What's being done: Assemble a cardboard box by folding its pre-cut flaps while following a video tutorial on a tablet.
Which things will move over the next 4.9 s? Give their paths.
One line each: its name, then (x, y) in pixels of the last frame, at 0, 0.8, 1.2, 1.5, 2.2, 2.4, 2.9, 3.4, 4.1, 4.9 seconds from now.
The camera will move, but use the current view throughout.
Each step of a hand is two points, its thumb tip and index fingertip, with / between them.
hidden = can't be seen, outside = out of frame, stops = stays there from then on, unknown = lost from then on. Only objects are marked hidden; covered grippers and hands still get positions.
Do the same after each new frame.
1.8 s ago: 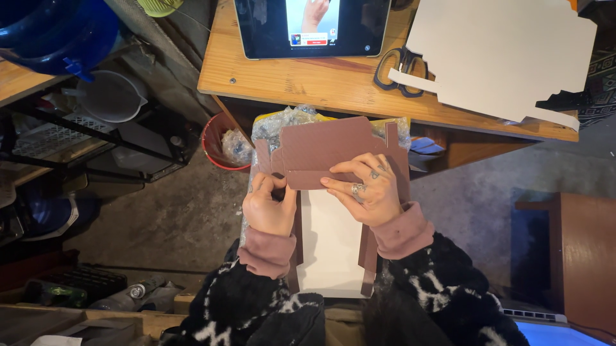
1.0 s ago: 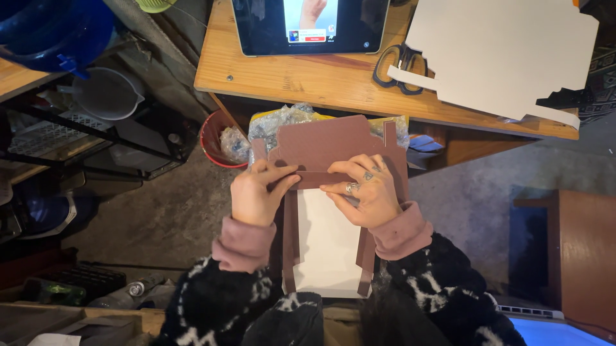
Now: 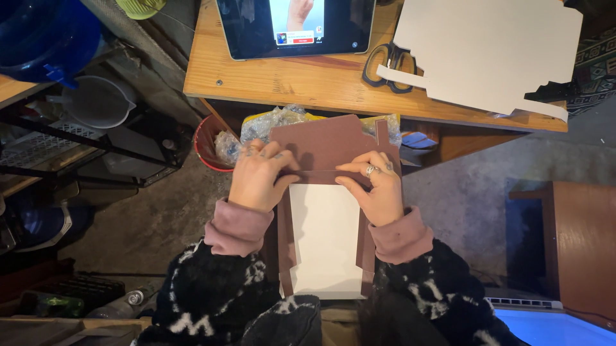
brown and white partly folded cardboard box: (325, 234) (331, 233) (331, 232) (330, 232) (329, 233) (329, 233) (332, 233) (345, 163) (333, 196) (326, 212)
left hand: (293, 178)/(289, 169) (349, 181)/(349, 172) (350, 184)/(350, 174) (350, 183)/(346, 177) (304, 176)/(301, 169) (303, 173)/(300, 171) (300, 169)/(296, 175) (276, 178)/(271, 164) (287, 205)/(255, 186) (277, 185)/(272, 181)
right hand: (339, 175)/(340, 168) (373, 192)/(378, 160) (377, 178)/(374, 158) (365, 191)/(371, 163) (361, 172)/(360, 171) (359, 173)/(359, 172) (358, 167)/(358, 166) (439, 179)/(441, 173) (373, 212)/(368, 198) (377, 185)/(385, 158)

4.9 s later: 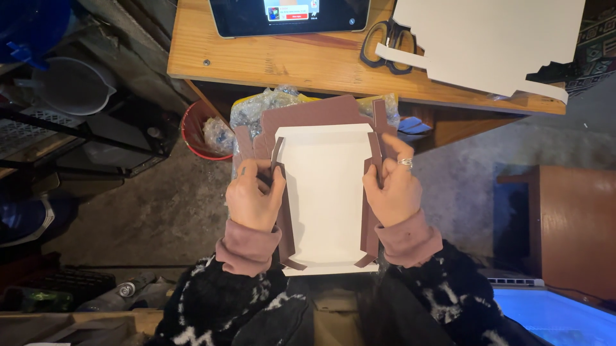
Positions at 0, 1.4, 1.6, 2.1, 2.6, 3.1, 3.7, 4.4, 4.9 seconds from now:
left hand: (273, 171)/(268, 167) (277, 170)/(275, 148) (276, 170)/(285, 156) (291, 158)/(291, 158) (292, 155)/(290, 158) (293, 154)/(289, 157) (293, 156)/(270, 145) (295, 158)/(258, 150) (294, 155)/(272, 150)
right hand: (377, 170)/(386, 142) (377, 171)/(378, 143) (375, 169)/(367, 149) (360, 156)/(359, 156) (359, 152)/(360, 154) (358, 155)/(359, 155) (360, 153)/(361, 157) (359, 156)/(384, 158) (356, 154)/(382, 153)

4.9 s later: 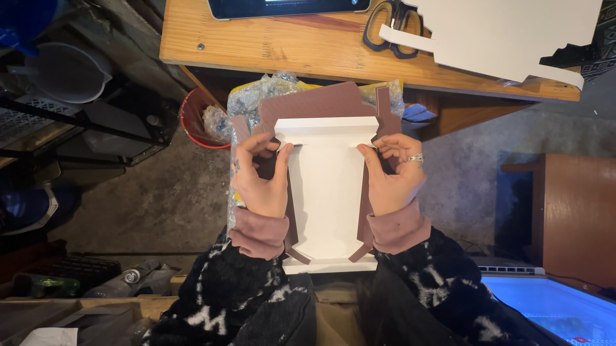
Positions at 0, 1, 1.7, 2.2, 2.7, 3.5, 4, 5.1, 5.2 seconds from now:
brown and white partly folded cardboard box: (327, 194) (327, 199) (330, 203) (331, 209) (333, 214) (333, 218) (338, 177) stops
left hand: (292, 146)/(269, 140) (295, 154)/(280, 159) (282, 160)/(279, 160) (283, 163)/(281, 163) (290, 167)/(286, 170) (290, 180)/(287, 180) (292, 127)/(292, 128) (297, 131)/(297, 132) (298, 129)/(297, 129)
right hand: (357, 144)/(384, 143) (361, 152)/(387, 141) (374, 155)/(379, 156) (378, 152)/(380, 153) (369, 156)/(373, 160) (366, 168)/(373, 169) (370, 114)/(371, 116) (375, 119)/(379, 121) (376, 120)/(381, 122)

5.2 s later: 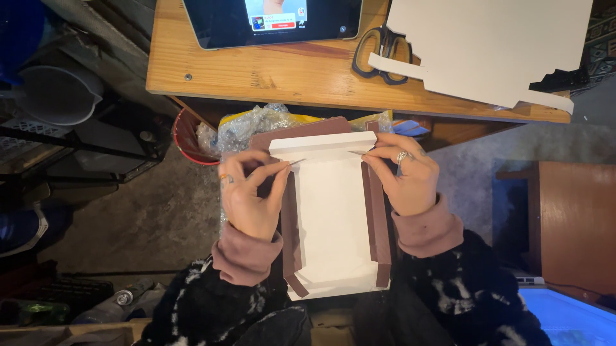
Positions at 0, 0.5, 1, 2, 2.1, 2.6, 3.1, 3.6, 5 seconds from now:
brown and white partly folded cardboard box: (332, 214) (331, 225) (332, 222) (332, 222) (332, 223) (334, 229) (331, 226) (329, 225) (339, 218)
left hand: (287, 165)/(285, 164) (287, 169)/(285, 172) (293, 190)/(286, 167) (349, 209)/(349, 166) (348, 210)/(350, 166) (324, 200)/(288, 160) (357, 213)/(369, 191) (354, 215)/(366, 187) (361, 210)/(366, 184)
right hand: (366, 152)/(372, 154) (362, 159)/(367, 162) (366, 164)/(367, 164) (373, 157)/(387, 123) (373, 159)/(382, 122) (374, 160)/(372, 133) (372, 160)/(374, 132) (375, 162)/(378, 155) (372, 176)/(380, 161)

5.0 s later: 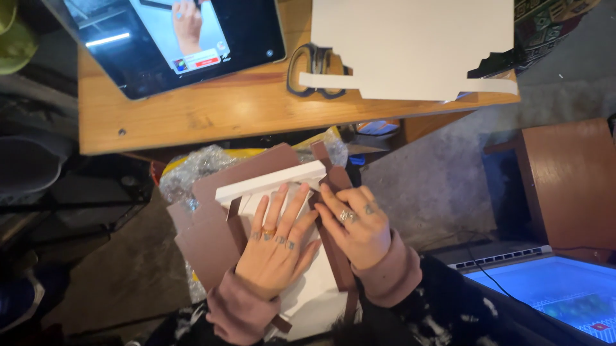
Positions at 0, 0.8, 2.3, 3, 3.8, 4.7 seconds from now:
brown and white partly folded cardboard box: (292, 252) (295, 245) (285, 266) (285, 256) stops
left hand: (318, 237)/(317, 210) (323, 233)/(318, 211) (224, 219)/(221, 220) (221, 237)/(220, 224) (220, 212)/(217, 214) (229, 245)/(223, 211)
right hand: (319, 202)/(322, 187) (333, 181)/(335, 180) (316, 194)/(319, 193) (334, 189)/(331, 188) (316, 191)/(321, 189) (332, 197)/(317, 185)

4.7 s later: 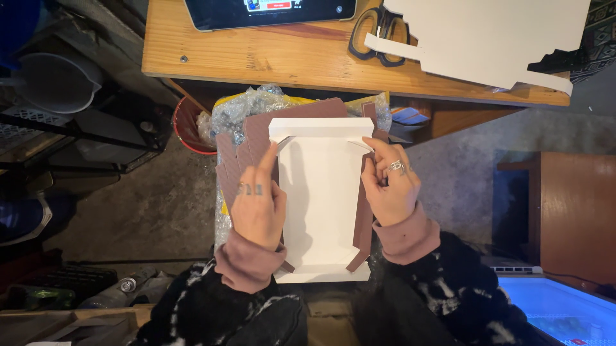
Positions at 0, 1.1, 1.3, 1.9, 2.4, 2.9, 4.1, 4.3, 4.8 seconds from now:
left hand: (268, 183)/(274, 147) (273, 194)/(275, 140) (273, 190)/(287, 143) (274, 186)/(292, 150) (274, 186)/(290, 152) (279, 178)/(290, 159) (293, 148)/(265, 124) (295, 147)/(277, 143) (291, 151)/(274, 145)
right hand: (375, 157)/(366, 140) (372, 167)/(361, 148) (371, 168)/(359, 151) (374, 162)/(358, 148) (372, 162)/(358, 148) (370, 160)/(357, 152) (364, 147)/(380, 126) (364, 147)/(372, 140) (367, 148)/(369, 154)

